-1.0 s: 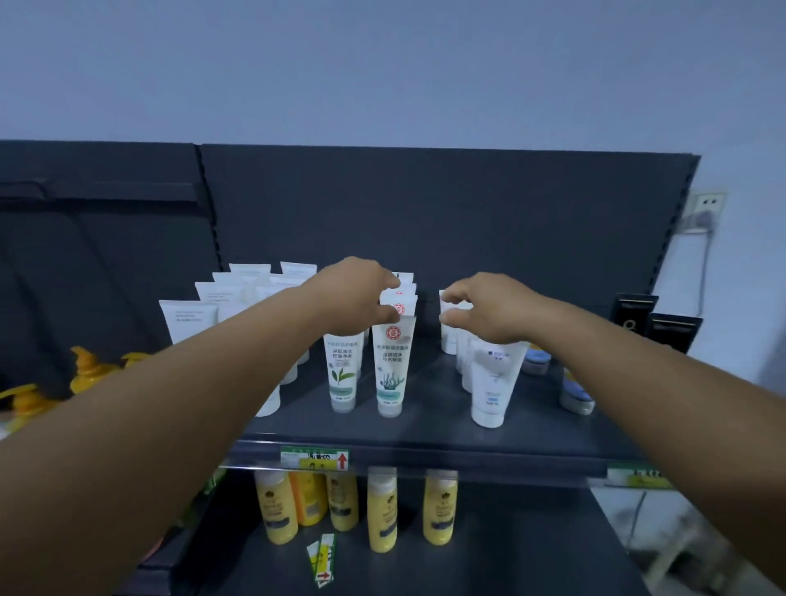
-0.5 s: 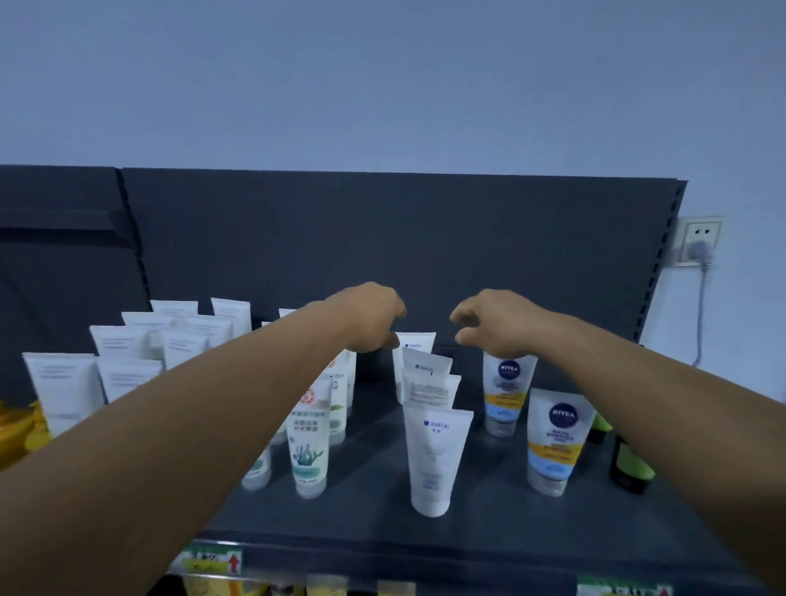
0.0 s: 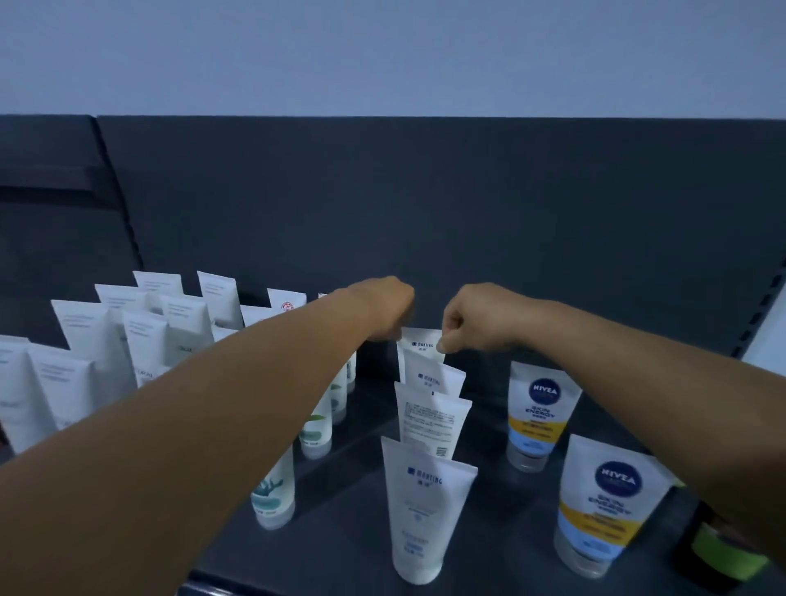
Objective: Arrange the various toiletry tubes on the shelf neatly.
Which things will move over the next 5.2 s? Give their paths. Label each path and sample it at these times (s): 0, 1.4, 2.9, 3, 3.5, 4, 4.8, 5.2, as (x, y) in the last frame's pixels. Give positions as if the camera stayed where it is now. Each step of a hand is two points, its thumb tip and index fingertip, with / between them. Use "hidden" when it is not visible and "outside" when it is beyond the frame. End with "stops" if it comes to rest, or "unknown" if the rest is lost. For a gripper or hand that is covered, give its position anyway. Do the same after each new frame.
white tube with blue logo: (422, 510) (422, 510) (422, 510) (422, 510) (422, 510) (425, 505) (400, 494) (393, 500)
white tube with blue logo: (430, 430) (430, 430) (401, 430) (405, 429) (408, 427) stops
left hand: (396, 331)/(397, 327) (403, 349)/(406, 342) (421, 407)/(416, 375) (405, 396)/(410, 374) (385, 397)/(385, 376) (399, 555)/(399, 481) (382, 549)/(378, 495) outside/(428, 521)
right hand: (436, 345)/(448, 345) (455, 355)/(452, 363) (411, 416)/(427, 421) (424, 412)/(429, 421) (429, 410)/(438, 411) (434, 556)/(437, 511) (400, 549)/(402, 514) (473, 547)/(520, 479)

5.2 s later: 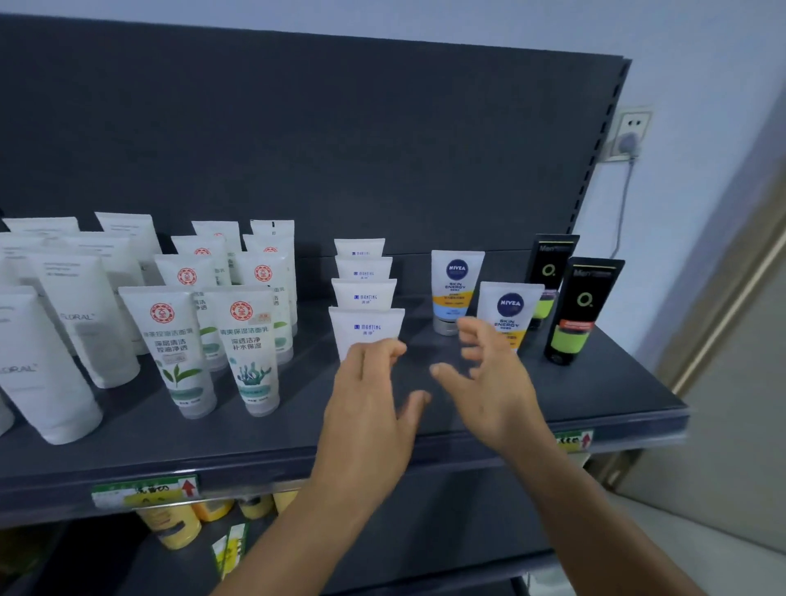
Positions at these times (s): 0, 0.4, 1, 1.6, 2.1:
Nivea tube with yellow band: (506, 320) (502, 327) (474, 327) stops
left hand: (424, 390)/(405, 343) (493, 372)/(458, 325) (471, 364)/(459, 347) (582, 368)/(545, 319) (573, 363)/(562, 333)
right hand: (433, 362)/(455, 315) (492, 367)/(506, 340) (482, 361)/(484, 357) (577, 348)/(608, 313) (574, 351)/(572, 343)

